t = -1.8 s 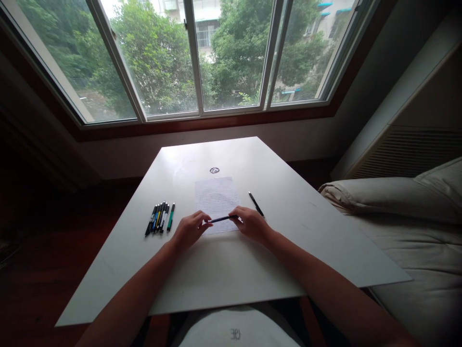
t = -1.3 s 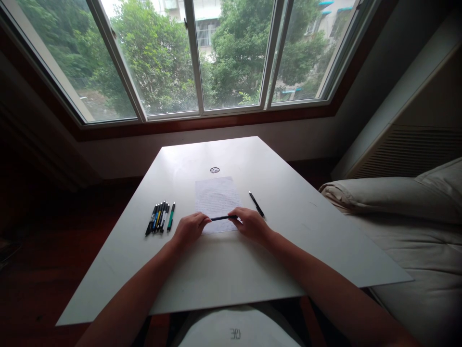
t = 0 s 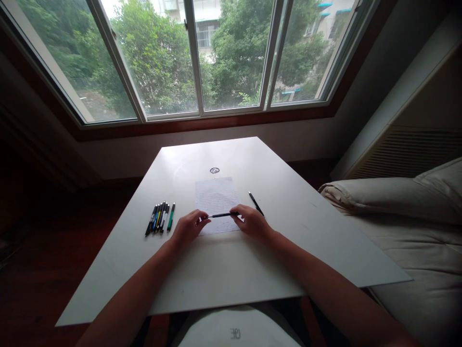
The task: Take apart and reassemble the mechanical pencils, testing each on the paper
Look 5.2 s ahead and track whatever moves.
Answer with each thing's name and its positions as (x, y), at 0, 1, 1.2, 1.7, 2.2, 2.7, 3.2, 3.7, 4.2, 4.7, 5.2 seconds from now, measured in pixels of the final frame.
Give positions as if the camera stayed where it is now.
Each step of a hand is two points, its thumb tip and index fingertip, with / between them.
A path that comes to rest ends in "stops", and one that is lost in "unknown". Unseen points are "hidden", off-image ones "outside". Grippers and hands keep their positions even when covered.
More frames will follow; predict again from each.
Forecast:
dark blue pen barrel: (225, 215) (228, 212) (224, 215) (227, 213) (233, 208) (237, 206) (228, 220) stops
thin pen refill: hidden hidden hidden (211, 215) (205, 212) (205, 212) (212, 219) (220, 219) stops
small pen tip cone: (207, 218) (205, 220) (205, 222) (199, 225) (199, 225) (199, 225) hidden hidden hidden (199, 222) (204, 221)
left hand: (210, 221)/(208, 219) (208, 220)/(209, 214) (208, 219)/(211, 216) (205, 217)/(210, 216) (201, 213)/(201, 215) (201, 213)/(200, 216) (208, 220)/(206, 222) (204, 224)/(204, 220) (201, 221)/(203, 220) (197, 220)/(199, 217) (203, 224)/(207, 218)
right hand: (235, 216)/(231, 213) (237, 216)/(232, 212) (233, 217)/(228, 215) (236, 214)/(231, 211) (244, 211)/(239, 207) (240, 211)/(237, 204) (231, 223)/(228, 220) (235, 221)/(231, 217) stops

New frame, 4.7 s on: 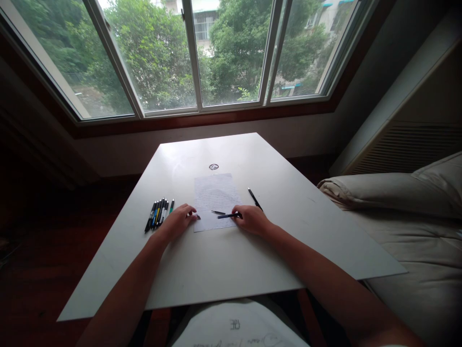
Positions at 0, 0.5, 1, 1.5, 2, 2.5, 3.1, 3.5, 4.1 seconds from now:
dark blue pen barrel: (230, 216) (229, 215) (229, 216) (229, 216) (226, 222) (220, 232) (219, 233) (219, 231) (231, 208)
left hand: (197, 216)/(198, 213) (203, 220)/(207, 214) (208, 221)/(211, 218) (205, 218)/(207, 219) (212, 220)/(213, 220) (217, 227)/(217, 228) (218, 225)/(218, 227) (216, 222)/(217, 224) (204, 213)/(205, 214)
right hand: (234, 217)/(234, 214) (234, 217)/(234, 214) (234, 217)/(233, 214) (234, 217)/(233, 214) (226, 223)/(222, 216) (223, 229)/(217, 228) (221, 229)/(220, 230) (221, 228)/(221, 227) (236, 210)/(235, 204)

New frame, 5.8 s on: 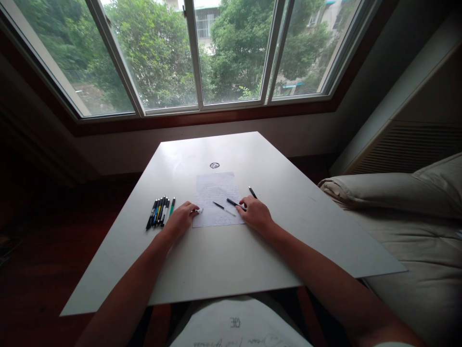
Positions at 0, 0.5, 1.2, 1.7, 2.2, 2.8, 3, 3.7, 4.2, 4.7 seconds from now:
dark blue pen barrel: (235, 203) (235, 204) (235, 204) (235, 204) (235, 204) (236, 203) (235, 204) (233, 202) (220, 222) (196, 207)
left hand: (198, 212)/(201, 211) (189, 206)/(192, 203) (193, 206)/(194, 206) (196, 207)/(196, 209) (197, 208)/(196, 210) (203, 214)/(202, 212) (203, 215)/(202, 212) (201, 211)/(201, 211) (214, 214)/(214, 219) (202, 206)/(204, 208)
right hand: (239, 207)/(241, 205) (242, 202)/(243, 203) (238, 205)/(240, 206) (238, 206)/(240, 207) (237, 206)/(240, 207) (238, 206)/(240, 207) (238, 205)/(240, 207) (236, 205)/(236, 206) (222, 221)/(220, 218) (230, 211)/(231, 213)

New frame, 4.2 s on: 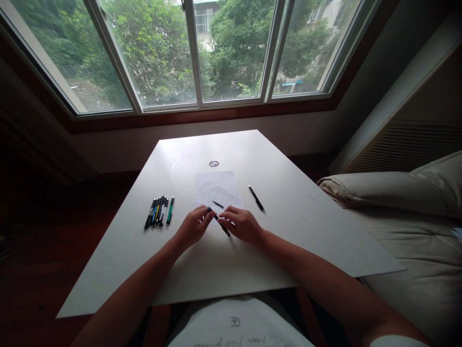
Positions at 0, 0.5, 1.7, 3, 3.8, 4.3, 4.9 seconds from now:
dark blue pen barrel: (219, 222) (195, 207) (199, 215) (194, 209) (187, 205) (186, 207) (188, 210)
thin pen refill: (222, 206) (222, 208) (221, 203) (209, 197) (199, 191) (199, 192) (203, 193)
left hand: (214, 213)/(214, 219) (202, 206)/(204, 207) (205, 214)/(209, 211) (201, 208)/(202, 207) (194, 202)/(195, 202) stops
right hand: (222, 221)/(219, 217) (229, 211)/(231, 212) (213, 207)/(212, 208) (212, 214)/(209, 206) (204, 223)/(197, 215) (211, 215)/(210, 211) (216, 211)/(217, 211)

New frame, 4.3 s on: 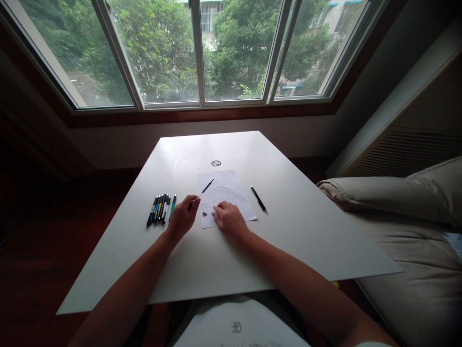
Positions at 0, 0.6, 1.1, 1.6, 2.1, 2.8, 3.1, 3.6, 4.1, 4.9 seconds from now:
dark blue pen barrel: (191, 205) (193, 208) (195, 208) (197, 211) (200, 212) (201, 213) (204, 215) (211, 213) (220, 205) (229, 201)
thin pen refill: (204, 191) (207, 192) (209, 196) (215, 200) (218, 202) (217, 204) (215, 210) hidden hidden hidden
left hand: (199, 201)/(199, 201) (200, 204)/(201, 203) (202, 205)/(202, 204) (206, 209)/(206, 208) (208, 211)/(208, 211) (208, 212)/(208, 212) (211, 216)/(211, 214) (211, 220)/(214, 203) (205, 209)/(208, 200) (205, 211)/(209, 210)
right hand: (215, 214)/(214, 210) (220, 211)/(221, 210) (225, 209)/(225, 212) (233, 196)/(231, 194) (232, 198)/(234, 191) (229, 201)/(231, 194) (220, 211)/(220, 204) (216, 216)/(214, 208) (230, 199)/(229, 199) (227, 201)/(224, 198)

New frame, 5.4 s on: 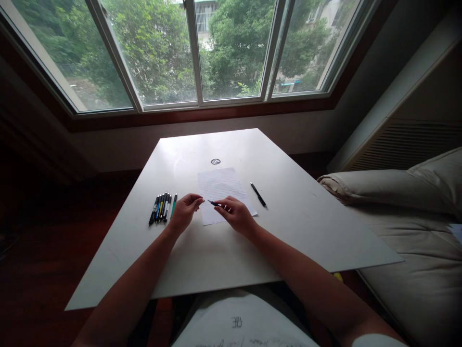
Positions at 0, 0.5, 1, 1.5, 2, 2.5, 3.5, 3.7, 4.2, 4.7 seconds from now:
small pen tip cone: (202, 200) (205, 203) (210, 212) (204, 204) (203, 202) (203, 203) (203, 202) (204, 205) stops
left hand: (203, 200)/(203, 200) (207, 203)/(206, 202) (211, 213)/(212, 210) (206, 207)/(206, 202) (204, 204)/(205, 200) (205, 205)/(206, 201) (203, 203)/(205, 204) (204, 204)/(205, 205) (206, 208)/(206, 211) (207, 208)/(206, 211)
right hand: (218, 208)/(214, 203) (216, 212)/(213, 205) (215, 215)/(213, 213) (223, 204)/(223, 201) (223, 201)/(227, 190) (222, 202)/(225, 192) (226, 198)/(230, 190) stops

